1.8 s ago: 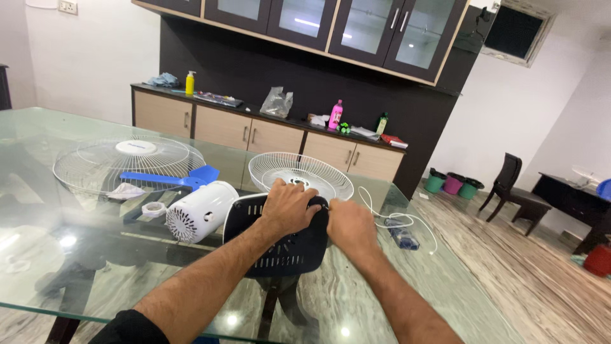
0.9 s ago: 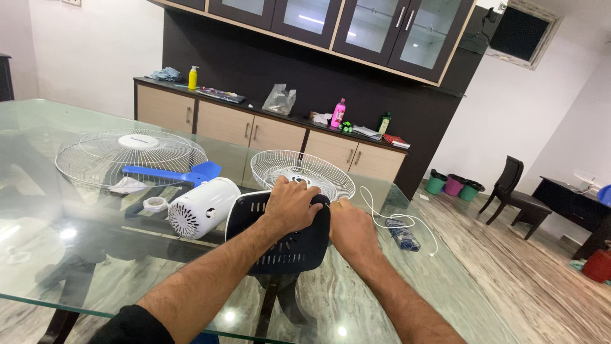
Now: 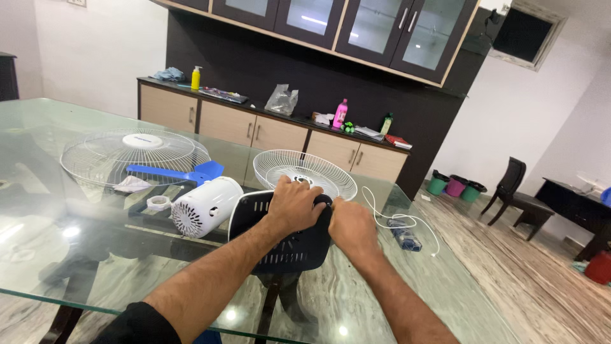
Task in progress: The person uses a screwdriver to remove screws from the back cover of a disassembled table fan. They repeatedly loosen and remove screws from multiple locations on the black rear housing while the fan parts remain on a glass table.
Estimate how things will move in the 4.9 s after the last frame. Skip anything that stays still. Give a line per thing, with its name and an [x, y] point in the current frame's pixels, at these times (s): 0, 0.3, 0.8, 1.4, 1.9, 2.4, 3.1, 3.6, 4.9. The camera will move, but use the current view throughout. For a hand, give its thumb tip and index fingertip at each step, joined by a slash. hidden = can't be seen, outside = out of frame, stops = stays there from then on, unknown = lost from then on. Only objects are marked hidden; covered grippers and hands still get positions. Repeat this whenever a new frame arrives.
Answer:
green-handled screwdriver: [335, 210] [336, 211] [335, 210] [334, 209] [334, 211] [332, 207] [343, 220] [338, 215] [338, 213]

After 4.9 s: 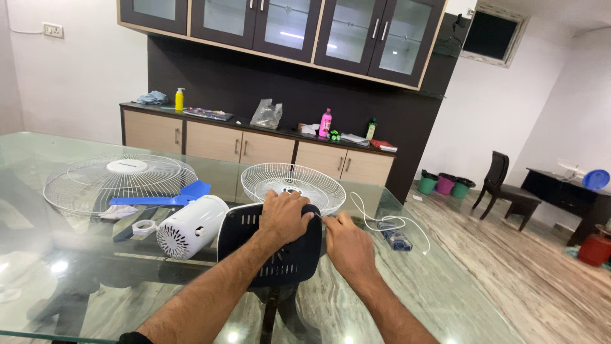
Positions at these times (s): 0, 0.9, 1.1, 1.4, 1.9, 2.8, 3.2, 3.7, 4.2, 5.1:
right hand: [328, 228]/[324, 221] [333, 230]/[323, 218] [332, 228]/[322, 220] [331, 226]/[327, 221] [332, 222]/[330, 215] [330, 226]/[331, 218] [329, 225]/[331, 218] [328, 229]/[324, 221] [324, 216]/[328, 217] [325, 225]/[329, 215]

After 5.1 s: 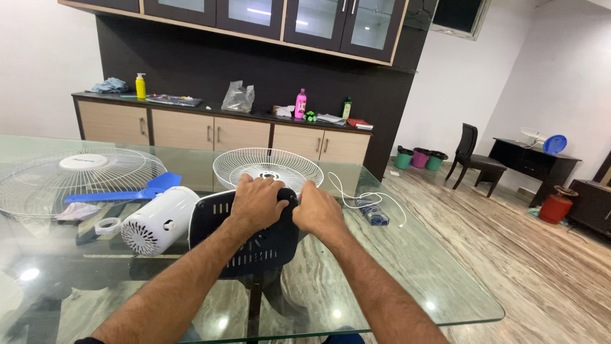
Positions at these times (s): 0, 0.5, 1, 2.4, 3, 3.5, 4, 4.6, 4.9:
green-handled screwdriver: hidden hidden hidden hidden hidden [300, 205] [340, 232] [330, 243] [344, 240]
left hand: [285, 206]/[279, 189] [284, 205]/[279, 189] [284, 206]/[279, 188] [284, 204]/[278, 188] [284, 203]/[279, 186] [283, 204]/[277, 186] [289, 195]/[274, 186] [277, 196]/[274, 174] [212, 210]/[194, 188]
right hand: [302, 209]/[307, 198] [303, 202]/[308, 204] [299, 202]/[308, 203] [299, 200]/[306, 206] [306, 207]/[304, 197] [303, 199]/[298, 206] [335, 231]/[339, 232] [327, 247]/[335, 246] [337, 241]/[343, 239]

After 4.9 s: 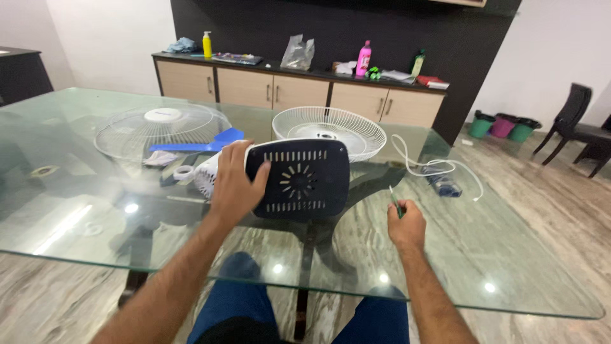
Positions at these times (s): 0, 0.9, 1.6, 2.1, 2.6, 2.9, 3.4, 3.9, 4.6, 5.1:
green-handled screwdriver: [397, 205] [307, 206] [301, 208] [294, 208] [295, 207] [294, 207] [294, 207] [295, 208] [315, 212] [313, 215]
fan base with black vented cover: [297, 180] [329, 173] [328, 173] [328, 174] [327, 174] [327, 174] [327, 174] [328, 174] [324, 166] [326, 166]
left hand: [266, 164]/[250, 140] [289, 202]/[297, 194] [288, 206]/[297, 196] [290, 205]/[298, 196] [289, 206]/[298, 193] [288, 206]/[298, 195] [287, 206]/[297, 193] [289, 206]/[298, 195] [290, 201]/[290, 193] [293, 197]/[293, 192]
right hand: [389, 205]/[396, 205] [300, 210]/[300, 204] [295, 212]/[299, 212] [294, 212]/[301, 212] [295, 212]/[301, 208] [294, 213]/[300, 209] [294, 215]/[299, 212] [294, 212]/[299, 211] [314, 219]/[315, 211] [312, 217]/[313, 211]

